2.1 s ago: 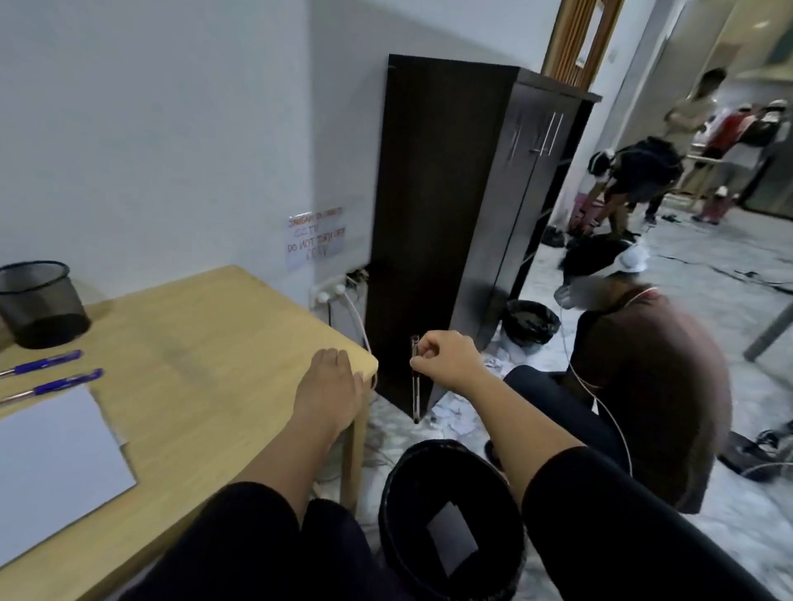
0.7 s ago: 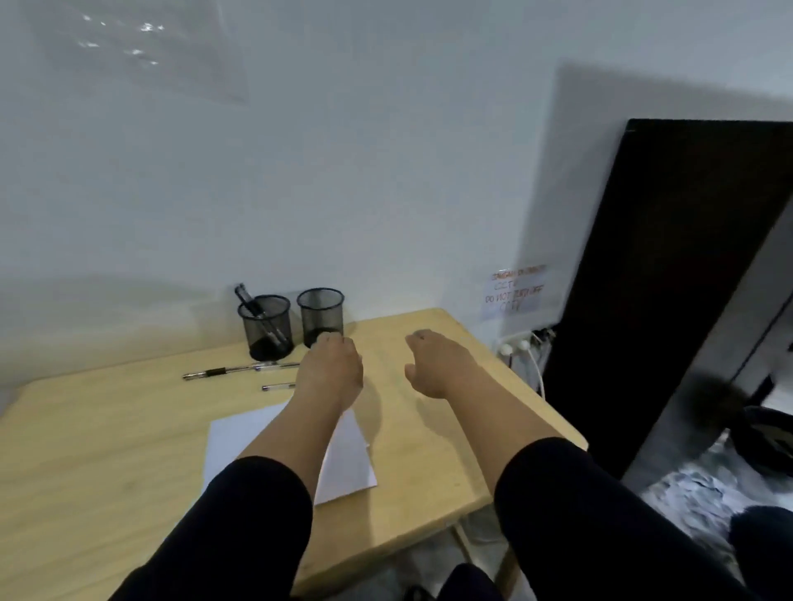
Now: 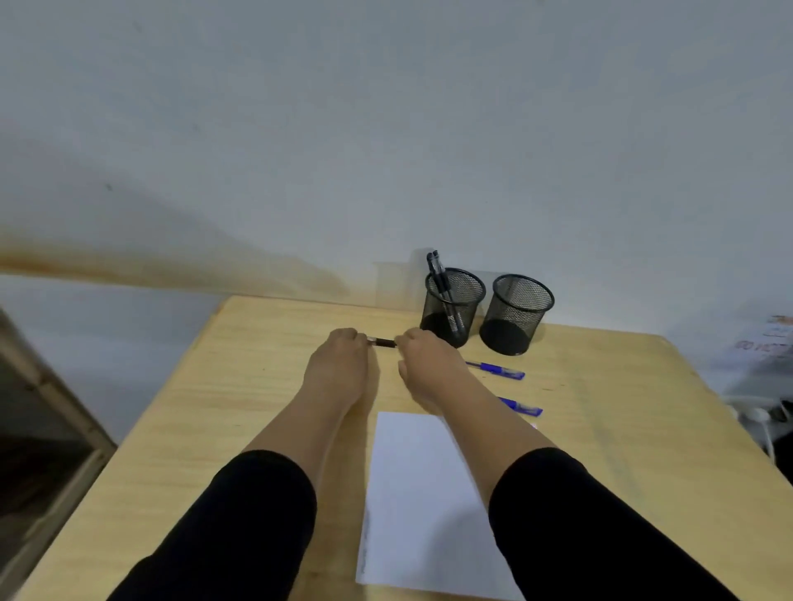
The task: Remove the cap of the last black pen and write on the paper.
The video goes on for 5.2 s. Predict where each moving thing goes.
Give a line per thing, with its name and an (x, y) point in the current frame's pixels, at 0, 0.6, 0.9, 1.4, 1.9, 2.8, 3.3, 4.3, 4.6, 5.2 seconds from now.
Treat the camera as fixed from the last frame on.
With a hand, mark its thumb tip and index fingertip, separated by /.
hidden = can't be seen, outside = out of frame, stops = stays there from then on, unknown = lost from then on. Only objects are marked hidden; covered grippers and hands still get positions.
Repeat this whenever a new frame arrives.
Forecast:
black pen: (392, 343) (369, 321) (367, 327) (456, 370) (486, 419) (417, 456) (412, 460) (414, 456) (416, 451) (417, 447)
black pen cap: (370, 340) (341, 323) (331, 329) (310, 376) (342, 436) (332, 439) stops
left hand: (357, 348)/(361, 339) (334, 319)/(342, 321) (320, 319)/(333, 326) (306, 365)/(315, 368) (334, 431)/(337, 422) (364, 488)/(369, 467) stops
right hand: (406, 355)/(400, 339) (375, 322)/(375, 324) (374, 321)/(372, 321) (423, 348)/(430, 361) (440, 391)/(436, 397) (385, 468)/(381, 479) (377, 478)/(376, 489) (381, 474)/(379, 482) (383, 472)/(381, 478) (383, 468)/(380, 474)

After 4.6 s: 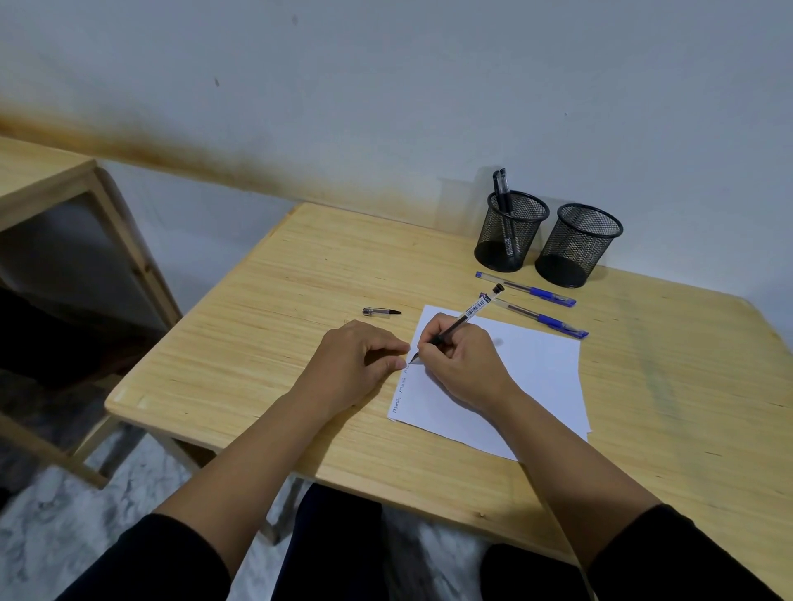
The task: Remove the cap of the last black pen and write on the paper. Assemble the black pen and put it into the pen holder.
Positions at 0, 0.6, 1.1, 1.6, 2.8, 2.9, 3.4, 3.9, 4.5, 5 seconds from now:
black pen: (457, 323) (458, 321) (477, 305) (491, 284) (473, 297) (476, 311) (561, 247) (565, 156) (517, 213) (517, 213)
black pen cap: (382, 311) (382, 311) (382, 311) (407, 295) (421, 274) (431, 271) (553, 185) (599, 115) (516, 179) (516, 179)
left hand: (405, 359)/(409, 342) (405, 359)/(409, 342) (376, 319)/(376, 292) (394, 294)/(403, 293) (411, 271)/(428, 263) (424, 269)/(444, 260) (532, 183)/(533, 167) (525, 202)/(505, 196) (521, 214)/(499, 205) (518, 285)/(515, 271)
right hand: (423, 347)/(420, 352) (423, 344)/(420, 349) (441, 309)/(430, 309) (459, 288)/(457, 288) (505, 297)/(487, 297) (498, 307)/(481, 314) (556, 229)/(560, 223) (572, 144)/(579, 145) (546, 194)/(547, 180) (573, 291)/(569, 263)

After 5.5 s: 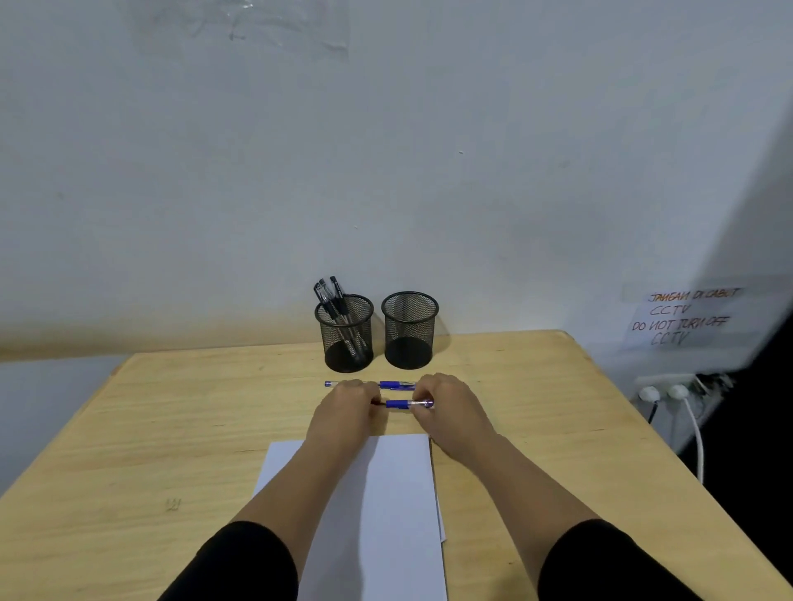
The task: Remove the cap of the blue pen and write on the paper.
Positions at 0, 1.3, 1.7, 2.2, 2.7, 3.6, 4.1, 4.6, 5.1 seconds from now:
blue pen: (389, 404) (321, 442) (300, 462) (356, 453) (339, 470) (272, 442) (262, 459) stops
blue pen cap: (421, 404) (274, 431) (259, 441) (187, 447) (208, 471) (201, 491) stops
left hand: (372, 399)/(377, 395) (269, 418)/(280, 411) (259, 432)/(270, 424) (175, 444)/(185, 438) (198, 475)/(208, 468) (244, 526)/(249, 507) stops
right hand: (412, 400)/(411, 395) (317, 426)/(310, 420) (286, 445)/(282, 453) (345, 423)/(343, 440) (324, 444)/(312, 450) (262, 460)/(261, 475) (256, 478)/(251, 493) stops

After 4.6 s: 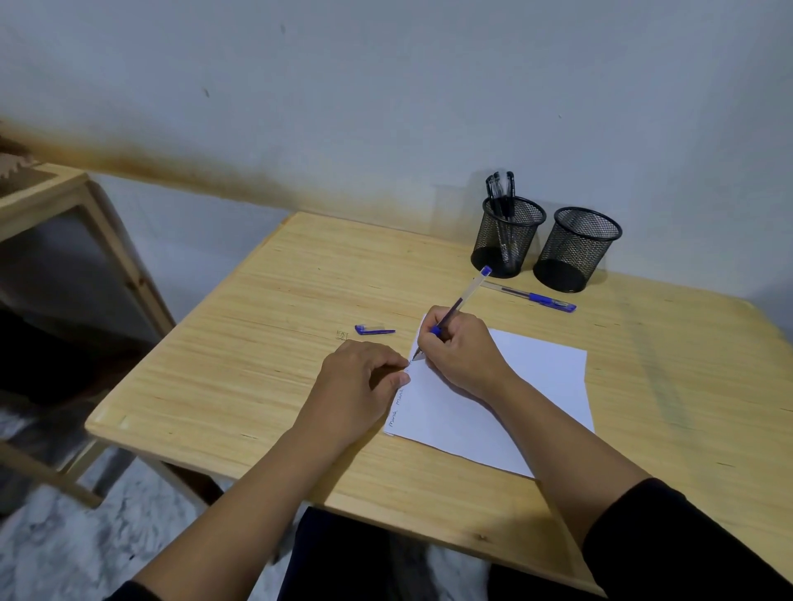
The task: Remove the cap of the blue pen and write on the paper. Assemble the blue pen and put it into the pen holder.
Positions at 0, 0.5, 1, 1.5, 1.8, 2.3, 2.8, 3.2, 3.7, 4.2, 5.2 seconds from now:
blue pen: (452, 312) (456, 310) (456, 309) (456, 307) (479, 304) (501, 315) (521, 302) (533, 309) (502, 318) (557, 318) (622, 224)
blue pen cap: (374, 330) (374, 330) (374, 330) (374, 330) (374, 330) (383, 319) (437, 312) (455, 317) (432, 308) (543, 260) (653, 203)
left hand: (406, 370)/(409, 357) (406, 369)/(409, 358) (405, 369)/(408, 355) (404, 369)/(409, 358) (397, 352)/(399, 345) (376, 318)/(382, 313) (431, 316)/(442, 307) (455, 318)/(468, 312) (434, 305)/(446, 306) (544, 259)/(556, 212) (607, 240)/(556, 211)
right hand: (421, 335)/(420, 345) (422, 333)/(422, 342) (421, 331)/(421, 339) (424, 329)/(422, 337) (438, 315)/(434, 317) (464, 316)/(463, 310) (480, 302)/(480, 305) (491, 304)/(497, 316) (507, 315)/(494, 310) (554, 302)/(542, 297) (626, 214)/(628, 221)

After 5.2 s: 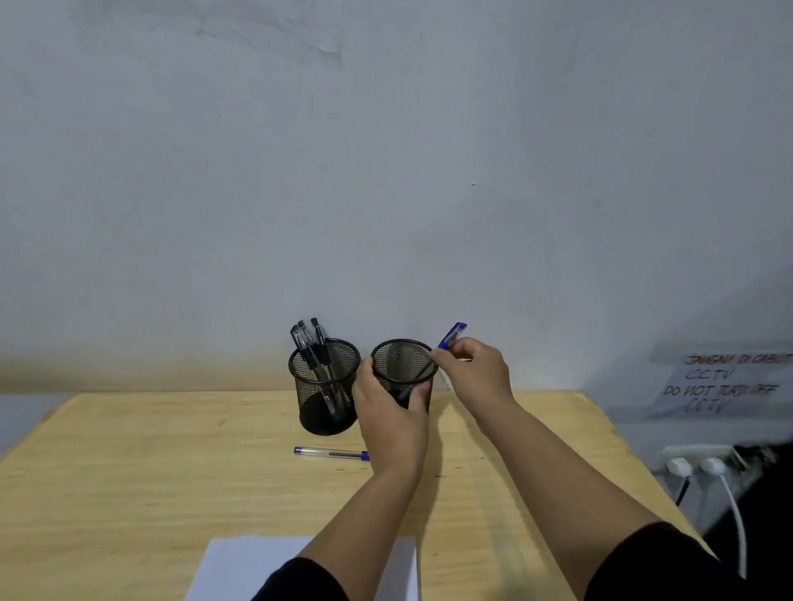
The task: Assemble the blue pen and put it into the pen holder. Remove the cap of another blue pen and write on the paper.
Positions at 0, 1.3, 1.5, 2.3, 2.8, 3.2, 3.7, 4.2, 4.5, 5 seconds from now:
blue pen: (434, 357) (407, 371) stops
blue pen cap: (454, 333) (424, 340) stops
blue pen: (344, 454) (359, 427) (357, 423) (299, 537) (356, 553) (295, 560) (301, 574) (252, 505) (250, 513) (247, 515)
blue pen cap: hidden (381, 413) (318, 389) (199, 541) (29, 561) outside stops
left hand: (422, 379)/(368, 354) (362, 424)/(372, 415) (340, 404)/(336, 398) (215, 523)/(223, 522) (23, 551)/(34, 542) outside outside stops
right hand: (433, 348)/(437, 355) (391, 444)/(395, 418) (359, 462)/(362, 435) (248, 528)/(237, 555) (299, 525)/(293, 559) (242, 550)/(231, 564) (234, 585)/(221, 594) (211, 550)/(202, 571) (204, 563)/(192, 585) (199, 567)/(190, 587)

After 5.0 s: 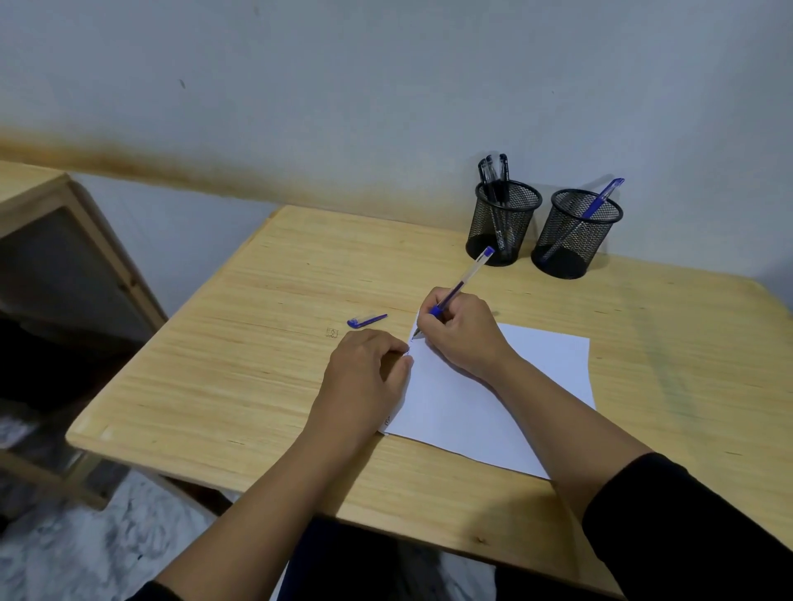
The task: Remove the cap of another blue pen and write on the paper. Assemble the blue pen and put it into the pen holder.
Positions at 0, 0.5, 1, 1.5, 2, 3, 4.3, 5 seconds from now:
blue pen: (455, 291) (457, 289) (462, 285) (461, 287) (474, 290) (513, 285) (552, 347) (728, 162)
blue pen cap: (367, 321) (367, 321) (367, 321) (367, 321) (367, 321) (418, 308) (506, 286) outside
left hand: (405, 353)/(406, 343) (406, 354)/(407, 344) (408, 353)/(407, 343) (406, 352)/(407, 342) (395, 352)/(396, 343) (409, 305)/(421, 301) (500, 279)/(524, 266) (617, 215)/(566, 191)
right hand: (420, 317)/(419, 325) (423, 315)/(423, 323) (427, 313)/(426, 322) (425, 310)/(424, 319) (436, 309)/(433, 315) (474, 282)/(476, 291) (534, 319)/(529, 314) (737, 152)/(737, 152)

